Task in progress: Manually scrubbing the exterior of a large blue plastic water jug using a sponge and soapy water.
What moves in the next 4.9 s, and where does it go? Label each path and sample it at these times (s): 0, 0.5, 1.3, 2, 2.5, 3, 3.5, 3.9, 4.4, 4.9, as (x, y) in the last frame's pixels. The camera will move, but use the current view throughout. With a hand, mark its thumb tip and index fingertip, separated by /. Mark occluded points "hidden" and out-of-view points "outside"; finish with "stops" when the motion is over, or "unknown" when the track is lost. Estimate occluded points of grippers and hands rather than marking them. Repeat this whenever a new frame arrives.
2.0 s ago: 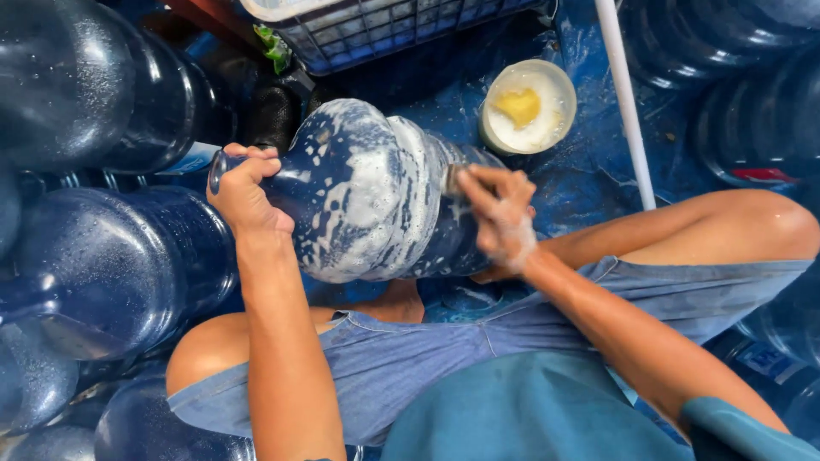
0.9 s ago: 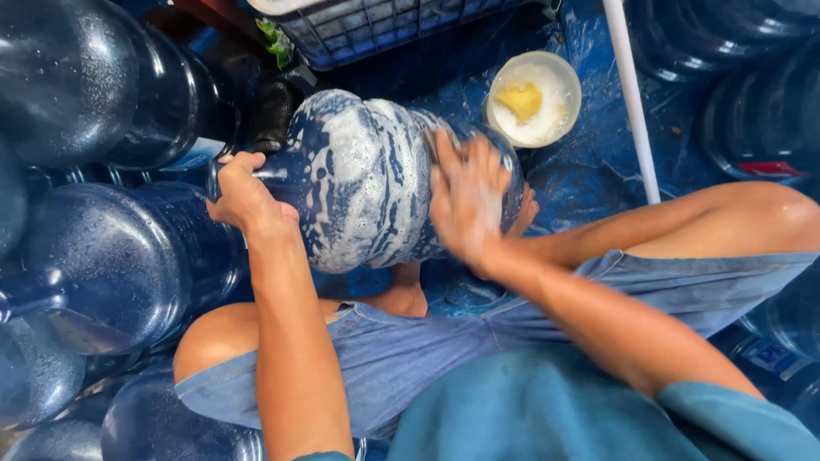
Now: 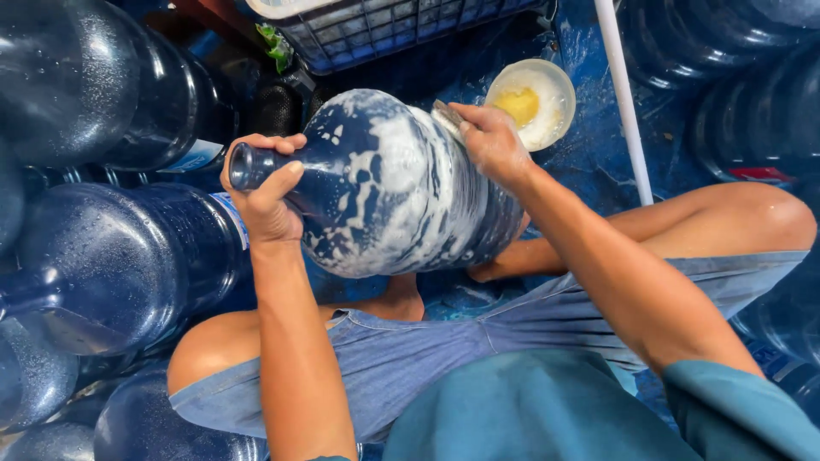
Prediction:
large soapy blue water jug: (395, 186) (377, 179) (371, 175) (361, 179) (357, 173) (368, 186) (366, 177) (360, 165) (350, 148) (357, 177)
small brown scrub brush: (448, 117) (429, 144) (440, 120) (436, 182) (422, 181) (390, 100) (500, 115) (511, 101) (453, 178) (438, 119)
left hand: (305, 165)/(266, 147) (241, 146)/(202, 179) (255, 161)/(222, 159) (215, 163)/(213, 171) (202, 172)/(206, 168) (234, 167)/(225, 170) (242, 154)/(228, 167) (238, 174)/(207, 175) (216, 149)/(194, 165) (211, 151)/(193, 162)
right hand: (461, 129)/(448, 107) (450, 172)/(426, 149) (459, 145)/(439, 113) (451, 199)/(429, 178) (407, 210)/(423, 160) (402, 97)/(392, 101) (507, 135)/(509, 106) (510, 119)/(511, 104) (441, 191)/(455, 161) (445, 139)/(441, 114)

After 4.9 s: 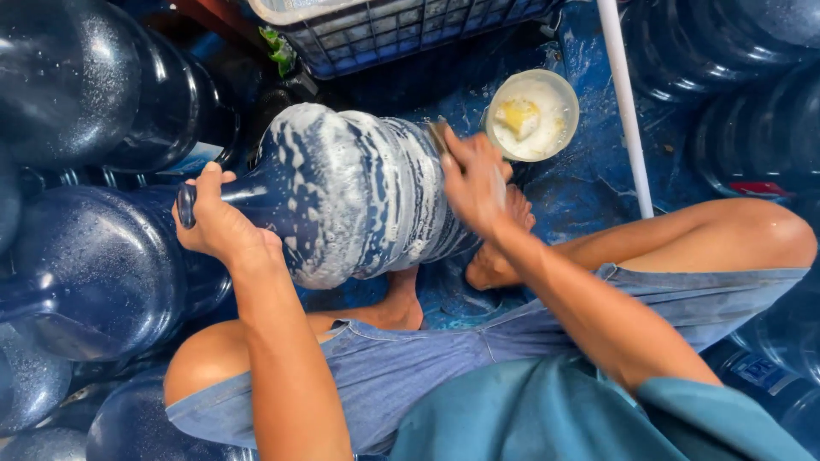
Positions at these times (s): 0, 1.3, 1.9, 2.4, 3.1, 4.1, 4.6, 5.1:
large soapy blue water jug: (359, 195) (361, 194) (370, 198) (362, 184) (357, 176) (362, 185) (360, 191) (366, 200)
small brown scrub brush: (441, 138) (451, 138) (464, 153) hidden hidden hidden hidden hidden
yellow sponge: (518, 115) (518, 115) (518, 115) (510, 122) (456, 111) hidden hidden hidden
left hand: (214, 166)/(195, 177) (268, 177)/(226, 171) (283, 178)/(239, 166) (254, 173)/(224, 161) (243, 166)/(214, 156) (279, 173)/(238, 171) (305, 168)/(269, 169) (326, 164)/(309, 154)
right hand: (447, 159)/(443, 134) (458, 163)/(453, 128) (479, 175)/(471, 141) (513, 138)/(513, 102) (454, 116)/(457, 92) (421, 147)/(411, 115) (441, 150)/(424, 132) (361, 205)/(366, 153)

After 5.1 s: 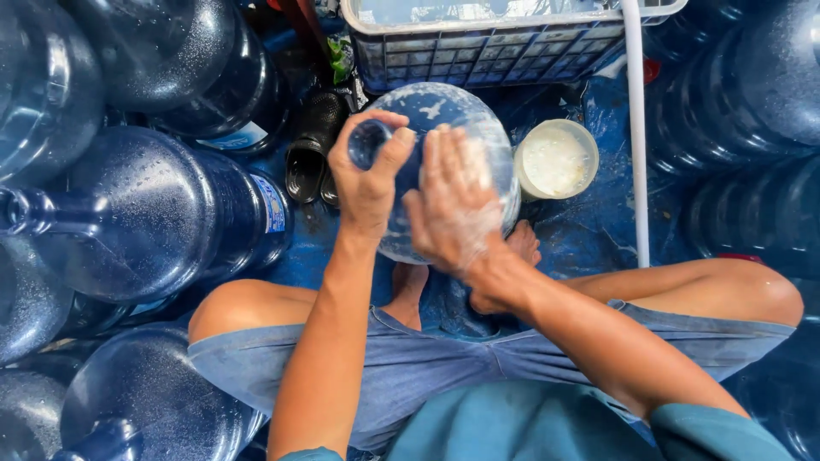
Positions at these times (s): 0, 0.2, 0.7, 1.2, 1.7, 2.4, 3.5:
large soapy blue water jug: (436, 170) (431, 173) (409, 182) (429, 184) (476, 188) (536, 181) (531, 187)
yellow sponge: hidden hidden (487, 171) hidden hidden (681, 142) (589, 122)
left hand: (410, 130)/(394, 120) (412, 141)/(397, 123) (354, 134)/(323, 133) (361, 178)/(320, 153) (243, 199)/(237, 156) (405, 173)/(415, 163) (453, 172)/(459, 112)
right hand: (419, 181)/(438, 132) (387, 179)/(403, 99) (491, 177)/(477, 151) (491, 131)/(479, 130) (611, 124)/(599, 123) (633, 138)/(647, 110) (554, 162)/(567, 98)

